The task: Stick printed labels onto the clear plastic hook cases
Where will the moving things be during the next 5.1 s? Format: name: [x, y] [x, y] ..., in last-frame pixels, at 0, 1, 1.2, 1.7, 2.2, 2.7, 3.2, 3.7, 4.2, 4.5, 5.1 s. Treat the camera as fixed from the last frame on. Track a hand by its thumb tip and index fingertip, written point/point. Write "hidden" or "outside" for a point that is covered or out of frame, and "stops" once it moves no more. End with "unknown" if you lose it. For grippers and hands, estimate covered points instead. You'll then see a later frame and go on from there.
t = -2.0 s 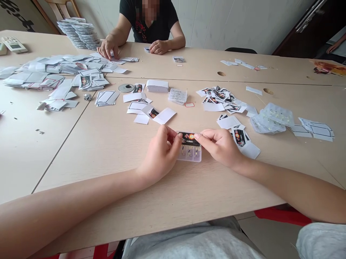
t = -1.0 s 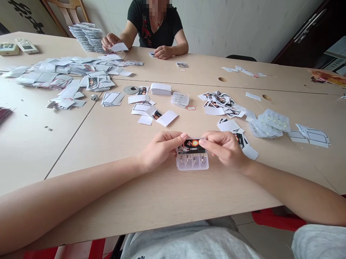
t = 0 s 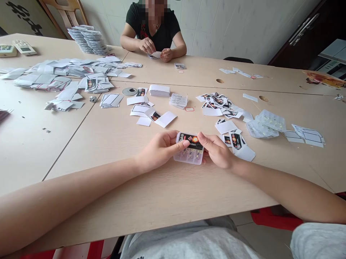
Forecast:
clear plastic hook case: [189, 149] [190, 149] [194, 130] [175, 72] stops
clear plastic hook case: [271, 121] [271, 121] [271, 121] [271, 121] [270, 119] [224, 130] [194, 153] [191, 150] stops
left hand: [192, 141]/[194, 143] [190, 140]/[189, 133] [181, 130]/[178, 125] [184, 139]/[181, 130] [183, 137]/[182, 132] [184, 147]/[186, 139] [192, 173]/[194, 159] [184, 162]/[192, 154] stops
right hand: [197, 135]/[193, 153] [198, 140]/[191, 151] [198, 119]/[196, 125] [207, 96]/[206, 86] [265, 126]/[267, 105] [217, 136]/[217, 131] [208, 151]/[196, 143] [220, 103]/[222, 98] [219, 101]/[219, 97] [213, 106]/[207, 104] [209, 108]/[217, 107]

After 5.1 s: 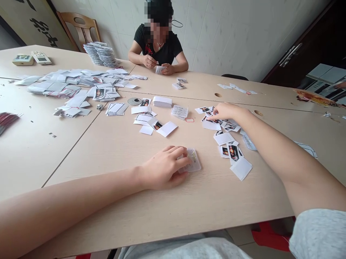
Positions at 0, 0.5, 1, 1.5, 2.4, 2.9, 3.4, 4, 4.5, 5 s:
clear plastic hook case: [192, 160] [193, 160] [194, 170] stops
black printed label: hidden hidden [201, 121] [178, 134] [181, 142] [181, 144] [179, 143] [177, 139] [174, 135] [173, 133]
white label backing paper: hidden hidden hidden hidden [184, 152] [184, 151] [187, 150] [189, 145] [191, 143] [193, 141]
left hand: [185, 173]/[192, 165] [186, 174]/[192, 165] [192, 193]/[198, 177] [184, 153]/[181, 151] [181, 150]/[181, 151] [183, 144]/[181, 150] [180, 142]/[177, 146] [174, 133]/[172, 137] [171, 130]/[169, 134] [168, 127]/[165, 131]
right hand: [209, 120]/[216, 119] [213, 114]/[212, 115] [211, 118]/[209, 119] [186, 148]/[184, 142] [187, 150]/[184, 143] [189, 148]/[185, 139] [191, 146]/[186, 136] [195, 143]/[190, 131] [197, 140]/[192, 128] [200, 138]/[194, 126]

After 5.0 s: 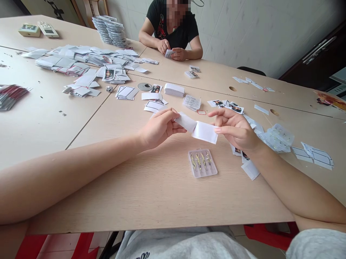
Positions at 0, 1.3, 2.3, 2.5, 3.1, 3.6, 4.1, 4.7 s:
clear plastic hook case: [203, 163] [203, 163] [203, 163] [203, 163] [203, 163] [203, 163] [203, 161] [202, 150]
black printed label: [186, 122] [186, 124] [186, 109] [199, 114] [201, 136] [205, 143] [207, 146] [216, 147]
white label backing paper: [205, 132] [225, 105] [160, 105] stops
left hand: [181, 115]/[178, 119] [182, 117]/[184, 123] [190, 130]/[188, 125] [187, 127]/[189, 123] [199, 136]/[186, 145] [203, 146]/[193, 152] [205, 173]/[194, 148] [196, 159]/[195, 140]
right hand: [215, 130]/[210, 116] [231, 102]/[231, 100] [196, 138]/[181, 114] [210, 128]/[198, 120] [205, 140]/[203, 146] [212, 144]/[215, 150] [218, 149]/[221, 153] [213, 148]/[214, 155]

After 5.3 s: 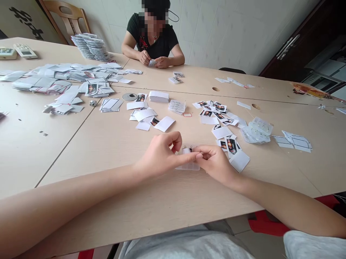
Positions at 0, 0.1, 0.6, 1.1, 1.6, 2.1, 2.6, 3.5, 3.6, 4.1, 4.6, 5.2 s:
clear plastic hook case: [188, 161] [187, 162] [193, 156] [188, 136] [186, 123] [185, 127] stops
black printed label: [189, 150] [187, 151] [191, 151] [185, 130] [186, 119] [185, 121] [185, 120] [185, 122] stops
left hand: [196, 156]/[173, 153] [193, 153]/[173, 153] [188, 153]/[178, 157] [182, 129]/[176, 131] [184, 118]/[179, 123] [182, 120]/[177, 122] [182, 119]/[177, 123] [181, 120]/[176, 124] stops
right hand: [189, 157]/[192, 164] [189, 156]/[192, 164] [196, 150]/[200, 159] [191, 129]/[196, 138] [191, 118]/[197, 127] [191, 120]/[195, 128] [191, 117]/[191, 123] [190, 119]/[195, 127] [190, 120]/[196, 128] [190, 121]/[198, 130] stops

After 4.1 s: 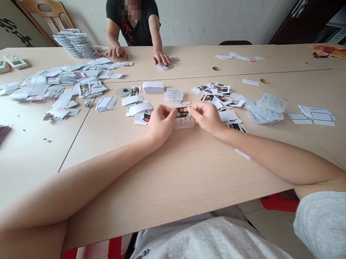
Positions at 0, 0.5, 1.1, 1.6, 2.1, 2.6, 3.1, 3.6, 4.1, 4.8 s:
clear plastic hook case: [183, 118] [184, 118] [183, 118] [183, 119] [182, 117] [187, 119] [190, 126] [189, 125] stops
black printed label: [183, 113] [183, 113] [182, 112] [182, 113] [182, 111] [186, 113] [191, 118] stops
left hand: [176, 111]/[172, 115] [176, 111]/[171, 115] [176, 110]/[171, 115] [176, 111]/[171, 115] [175, 108]/[170, 111] [176, 106]/[177, 106] [182, 111]/[188, 120] [183, 111]/[191, 118] [181, 109]/[191, 114] [176, 105]/[189, 117]
right hand: [188, 108]/[197, 118] [188, 109]/[198, 117] [188, 109]/[198, 118] [188, 109]/[198, 118] [189, 107]/[204, 118] [195, 110]/[207, 125] [208, 101]/[211, 122] [188, 106]/[189, 126] [181, 123]/[183, 117] [186, 120]/[183, 113]

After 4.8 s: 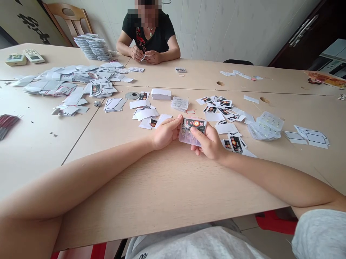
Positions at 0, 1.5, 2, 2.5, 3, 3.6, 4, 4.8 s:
clear plastic hook case: [192, 131] [198, 82] stops
black printed label: [194, 125] [198, 82] stops
black printed label: hidden hidden [209, 114] [207, 114] [201, 89] [186, 95] [196, 105] [199, 137]
clear plastic hook case: [180, 103] [180, 103] [180, 103] [180, 103] [180, 103] [179, 114] [179, 124] [190, 150]
left hand: [184, 113]/[194, 125] [196, 156]/[195, 158] [196, 155]/[195, 157] [195, 155]/[195, 157] [196, 154]/[195, 157] [195, 156]/[194, 159] [192, 146]/[187, 137] [191, 153]/[191, 145]
right hand: [191, 128]/[189, 121] [205, 107]/[200, 100] [216, 123]/[214, 115] [206, 123]/[206, 111] [199, 88]/[206, 88] [181, 93]/[188, 94] [196, 101]/[200, 103] [195, 142]/[194, 136]

